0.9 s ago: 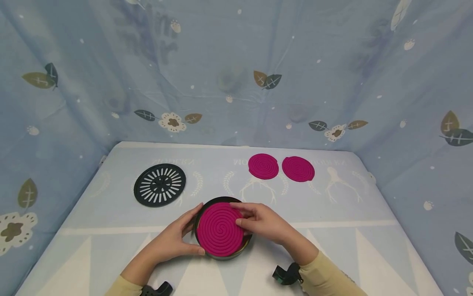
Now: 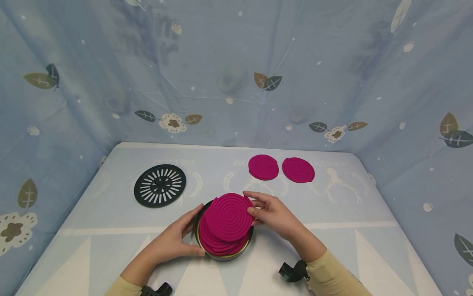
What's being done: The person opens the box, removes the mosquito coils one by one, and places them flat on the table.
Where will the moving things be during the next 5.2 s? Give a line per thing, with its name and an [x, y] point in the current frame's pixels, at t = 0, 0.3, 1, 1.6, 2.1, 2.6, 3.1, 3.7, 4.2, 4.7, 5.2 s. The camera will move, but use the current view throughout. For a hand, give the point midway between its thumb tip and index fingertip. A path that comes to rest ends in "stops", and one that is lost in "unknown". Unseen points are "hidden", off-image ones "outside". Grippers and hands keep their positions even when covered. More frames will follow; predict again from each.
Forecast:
magenta spiral mosquito coil: [230, 216] [240, 207] [260, 197] [274, 189] [294, 178] [307, 174] [320, 167] [331, 166] [331, 170] stops
right hand: [243, 203] [254, 196] [273, 189] [289, 184] [308, 176] [322, 173] [336, 169] [346, 169] [347, 172] [346, 173] [351, 173]

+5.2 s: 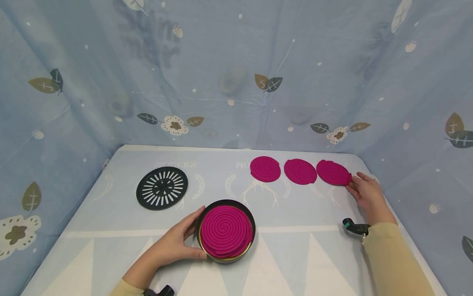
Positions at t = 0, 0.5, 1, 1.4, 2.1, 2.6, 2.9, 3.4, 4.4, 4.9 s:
right hand: [355, 174] [361, 174] [355, 170] [321, 168] [266, 183] [237, 199] [230, 204] [230, 202] [232, 214] [229, 218]

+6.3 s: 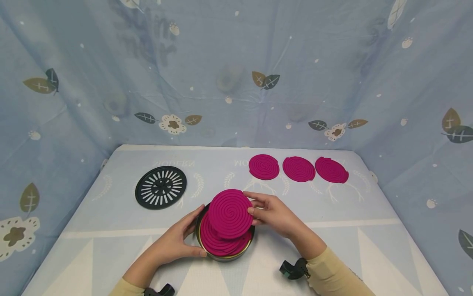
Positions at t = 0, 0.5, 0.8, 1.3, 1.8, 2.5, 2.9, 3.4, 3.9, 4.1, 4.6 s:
magenta spiral mosquito coil: [231, 214] [241, 204] [249, 199] [265, 190] [270, 190] [271, 196] stops
right hand: [243, 203] [254, 196] [263, 193] [279, 186] [284, 186] [284, 192] [283, 193] [288, 196] [292, 198] stops

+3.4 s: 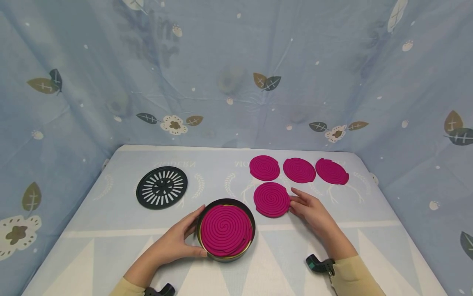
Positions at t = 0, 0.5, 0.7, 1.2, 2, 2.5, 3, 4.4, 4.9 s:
right hand: [289, 197] [292, 199] [293, 199] [293, 199] [289, 199] [263, 200] [245, 203] [226, 211] [228, 207]

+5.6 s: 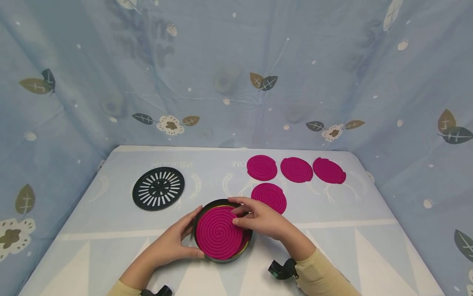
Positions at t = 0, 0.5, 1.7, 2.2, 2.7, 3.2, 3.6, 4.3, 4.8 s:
magenta spiral mosquito coil: [220, 233] [219, 233] [240, 218] [257, 212] [274, 207] [285, 202] [295, 199] [307, 196] [308, 198]
right hand: [228, 212] [228, 219] [254, 209] [272, 204] [289, 203] [303, 201] [312, 200] [323, 198] [324, 198]

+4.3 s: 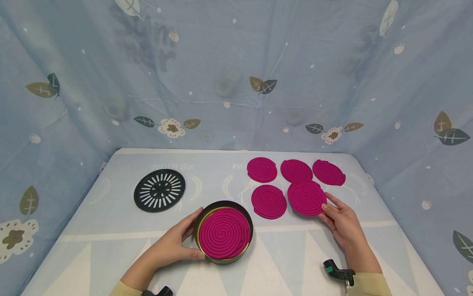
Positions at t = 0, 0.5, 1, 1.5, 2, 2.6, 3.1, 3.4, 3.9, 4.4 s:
right hand: [322, 199] [323, 200] [325, 201] [329, 203] [333, 205] [332, 206] [333, 203] [324, 200] [298, 194] [263, 197]

